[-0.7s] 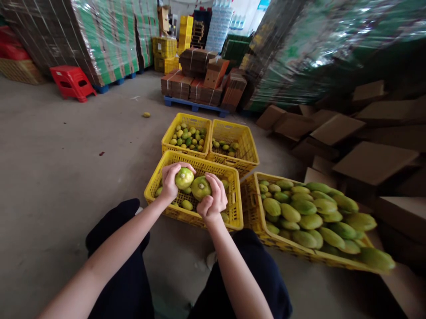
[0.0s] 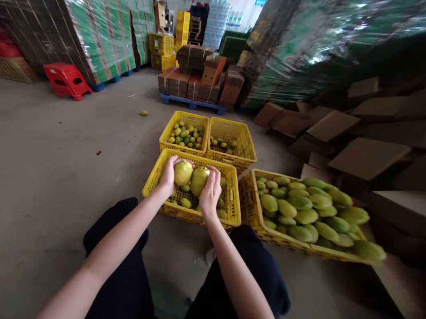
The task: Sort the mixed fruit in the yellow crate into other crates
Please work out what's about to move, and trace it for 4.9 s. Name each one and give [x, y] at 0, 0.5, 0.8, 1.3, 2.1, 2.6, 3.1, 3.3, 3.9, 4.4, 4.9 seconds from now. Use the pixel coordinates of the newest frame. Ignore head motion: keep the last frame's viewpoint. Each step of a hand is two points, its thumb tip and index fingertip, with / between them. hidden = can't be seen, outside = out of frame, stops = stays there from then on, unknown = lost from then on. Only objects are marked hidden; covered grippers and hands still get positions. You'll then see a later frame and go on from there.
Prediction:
small yellow-green lemon: [183, 172] [185, 174] [184, 171] [180, 169] [178, 165] [183, 166] [186, 168] [187, 168] [187, 167] [188, 162] [192, 171]
large green-yellow lemon with a dark spot: [200, 181] [202, 182] [205, 180] [210, 176] [212, 174] [208, 175] [208, 175] [207, 175] [209, 174] [214, 172] [212, 174]
left hand: [179, 155]/[187, 160] [186, 158]/[187, 161] [184, 157]/[187, 160] [176, 154]/[181, 156] [177, 162]/[185, 156] [176, 160]/[190, 162] [183, 157]/[191, 161] [186, 157]/[190, 161] [190, 161]/[191, 160] [197, 173]/[190, 151] [199, 183]/[199, 163]
right hand: [212, 172]/[206, 169] [203, 166]/[203, 171] [206, 166]/[205, 168] [217, 168]/[210, 167] [218, 168]/[207, 165] [214, 169]/[204, 167] [213, 168]/[205, 167] [212, 166]/[207, 166] [208, 173]/[208, 168] [204, 184]/[219, 159] [204, 185]/[214, 165]

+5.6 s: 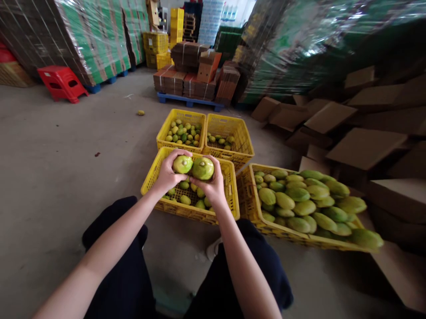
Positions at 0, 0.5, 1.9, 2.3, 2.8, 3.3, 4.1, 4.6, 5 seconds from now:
small yellow-green lemon: [182, 164] [184, 165] [178, 171] [178, 171] [178, 171] [187, 179] [178, 185] [210, 174] [205, 177]
large green-yellow lemon with a dark spot: [203, 168] [206, 169] hidden [203, 177] [209, 178] [202, 167] [204, 182] [182, 164] [180, 175]
left hand: [190, 176]/[189, 158] [191, 177]/[192, 160] [175, 162]/[183, 162] [177, 165]/[185, 163] [174, 159]/[183, 157] [187, 161]/[197, 161] [187, 177]/[189, 163] [171, 145]/[185, 150] [168, 165]/[187, 162]

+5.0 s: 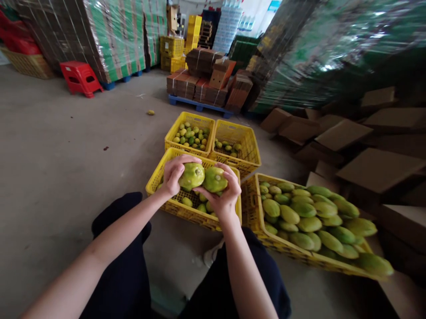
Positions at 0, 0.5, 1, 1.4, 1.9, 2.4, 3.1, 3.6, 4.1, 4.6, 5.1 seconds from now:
small yellow-green lemon: [215, 180] [210, 183] [207, 184] [205, 184] [209, 173] hidden hidden hidden hidden hidden hidden
large green-yellow lemon with a dark spot: [192, 175] [196, 174] [190, 178] [187, 175] [186, 165] [171, 156] [176, 163] [188, 198] [242, 137] hidden hidden
left hand: [181, 165]/[199, 164] [190, 152]/[202, 158] [193, 164]/[192, 165] [186, 162]/[190, 162] [182, 150]/[191, 147] [166, 144]/[173, 138] [170, 153]/[177, 151] [189, 188]/[190, 185] [231, 145]/[229, 148] [191, 191]/[186, 195] [199, 204]/[206, 191]

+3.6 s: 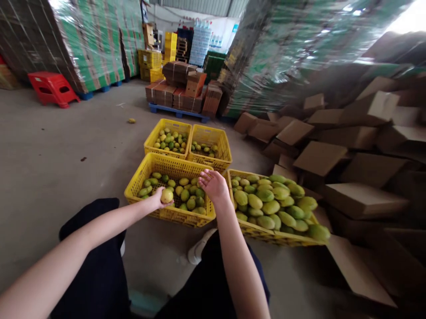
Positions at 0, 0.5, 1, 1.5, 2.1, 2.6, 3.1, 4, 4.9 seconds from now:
large green-yellow lemon with a dark spot: [167, 196] [209, 137] hidden hidden hidden hidden hidden hidden hidden
bumpy green-yellow lemon: hidden hidden hidden hidden [205, 177] [228, 189] [233, 188] [193, 181] [197, 177]
pale yellow pointed lemon: hidden hidden [203, 208] [203, 208] [203, 208] [203, 208] [203, 206] [169, 172] [176, 174]
left hand: [167, 186]/[168, 184] [200, 144]/[200, 147] [172, 191]/[167, 195] [181, 203]/[188, 190] [201, 181]/[205, 167] unknown
right hand: [207, 171]/[207, 170] [223, 180]/[223, 178] [233, 182]/[234, 180] [234, 183]/[235, 184] [226, 175]/[225, 177] [231, 175]/[226, 178] [236, 174]/[231, 176] [183, 184]/[196, 175] [191, 179]/[202, 167]

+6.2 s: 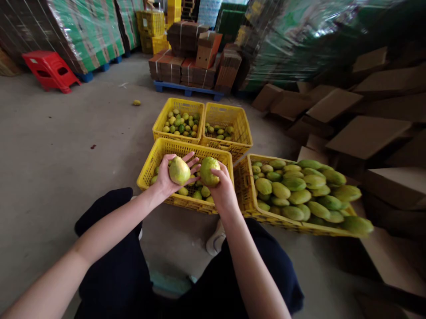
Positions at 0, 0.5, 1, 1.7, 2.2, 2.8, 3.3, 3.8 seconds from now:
bumpy green-yellow lemon: [210, 172] [196, 169] [187, 165] [178, 168] [179, 168] [185, 164] [188, 167] [180, 163]
pale yellow pointed lemon: [179, 171] [185, 179] [180, 186] [185, 175] [185, 176] [206, 178] [206, 178] [214, 177]
left hand: [177, 155]/[192, 154] [186, 163]/[193, 167] [180, 153]/[193, 158] [175, 151]/[187, 161] [173, 150]/[185, 159] [182, 154]/[194, 161] [188, 160]/[193, 159] [178, 151]/[188, 155]
right hand: [212, 167]/[210, 161] [171, 188]/[185, 170] [173, 192]/[171, 175] [198, 179]/[195, 167] [191, 181]/[196, 166] [212, 162]/[205, 171] [210, 166]/[205, 170] [218, 163]/[215, 168]

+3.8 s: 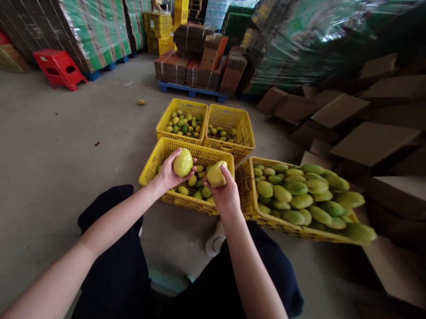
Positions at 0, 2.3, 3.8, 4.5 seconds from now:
pale yellow pointed lemon: [217, 174] hidden [209, 181] [209, 182]

